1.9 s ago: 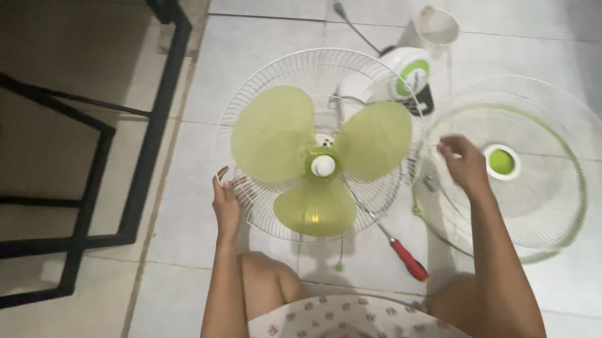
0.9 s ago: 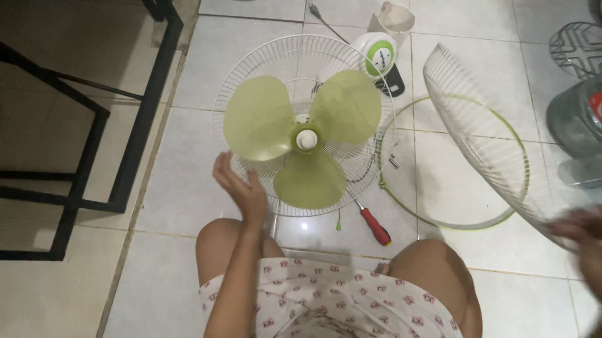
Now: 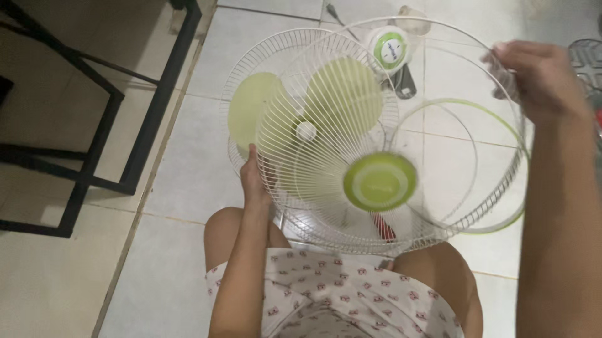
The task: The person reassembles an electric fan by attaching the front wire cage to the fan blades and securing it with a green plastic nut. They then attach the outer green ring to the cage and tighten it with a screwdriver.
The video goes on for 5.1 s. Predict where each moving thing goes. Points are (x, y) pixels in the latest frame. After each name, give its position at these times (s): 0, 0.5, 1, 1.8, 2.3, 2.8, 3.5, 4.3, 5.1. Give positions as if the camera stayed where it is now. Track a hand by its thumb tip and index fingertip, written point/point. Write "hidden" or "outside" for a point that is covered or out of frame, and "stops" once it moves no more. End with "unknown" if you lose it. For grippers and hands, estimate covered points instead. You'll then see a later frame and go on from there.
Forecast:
white front wire cage with green center cap: (386, 155) (331, 130) (319, 126) (291, 113) (297, 117) (332, 132) (342, 137) (338, 137) (329, 135)
electric fan with green blades and rear cage: (307, 127) (280, 114) (285, 116) (295, 109) (299, 111) (330, 124) (339, 129) (339, 130) (331, 127)
green outer ring: (457, 165) (457, 165) (457, 165) (457, 165) (457, 165) (457, 165) (457, 165) (457, 165) (439, 146)
left hand: (250, 148)/(268, 151) (224, 161)/(238, 172) (218, 135)/(226, 133) (211, 86)/(214, 88) (213, 97)/(216, 99) (246, 140)/(237, 138) (284, 160)/(249, 143) (276, 159)/(246, 148) (244, 161)/(251, 157)
right hand: (501, 49)/(490, 65) (427, 104)/(434, 90) (408, 118)/(423, 111) (359, 141)/(383, 139) (365, 146)/(389, 142) (408, 125)/(421, 113) (420, 127)/(427, 125) (414, 191)/(422, 184) unknown

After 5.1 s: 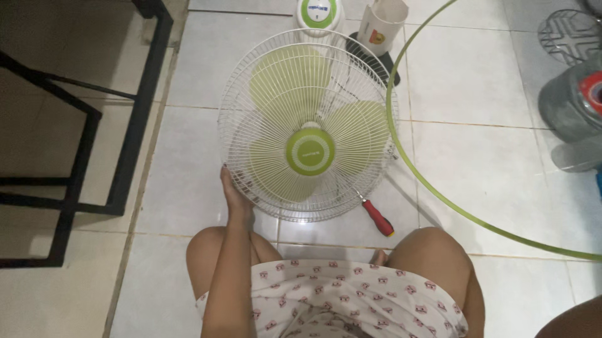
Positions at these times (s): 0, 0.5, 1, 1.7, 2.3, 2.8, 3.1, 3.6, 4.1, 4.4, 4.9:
white front wire cage with green center cap: (309, 137) (312, 134) (319, 140) (316, 139) (322, 145) (320, 139) (318, 135) (316, 131) (313, 132) (311, 134) (291, 145)
electric fan with green blades and rear cage: (309, 130) (308, 127) (312, 132) (309, 131) (314, 132) (313, 129) (310, 125) (311, 126) (311, 124) (309, 125) (291, 135)
green outer ring: (425, 139) (405, 127) (316, 141) (313, 139) (317, 144) (315, 134) (309, 126) (313, 124) (312, 125) (311, 126) (292, 137)
left hand: (224, 171)/(233, 165) (224, 168)/(229, 168) (234, 171)/(238, 171) (236, 170)/(238, 177) (239, 186)/(249, 187) (246, 187)/(242, 177) (235, 182)/(234, 170) (234, 178)/(231, 168) (237, 180)/(237, 170) (236, 180)/(238, 169) (195, 155)/(203, 153)

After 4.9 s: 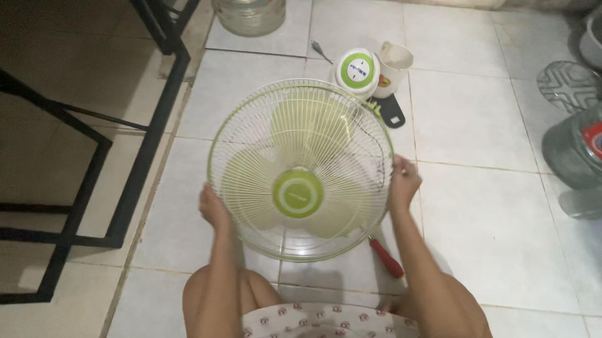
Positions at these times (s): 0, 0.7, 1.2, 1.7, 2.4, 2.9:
electric fan with green blades and rear cage: (300, 171) (295, 172) (295, 172) (298, 166) (304, 170) (293, 157)
left hand: (206, 187)/(213, 186) (203, 147)/(208, 157) (203, 145)/(206, 160) (206, 138)/(207, 158) (225, 133)/(220, 135) (221, 168)/(209, 164)
right hand: (396, 159)/(397, 159) (392, 188)/(389, 180) (389, 154)/(396, 142) (389, 133)/(391, 127) (395, 135)/(394, 137) (393, 139)/(390, 134)

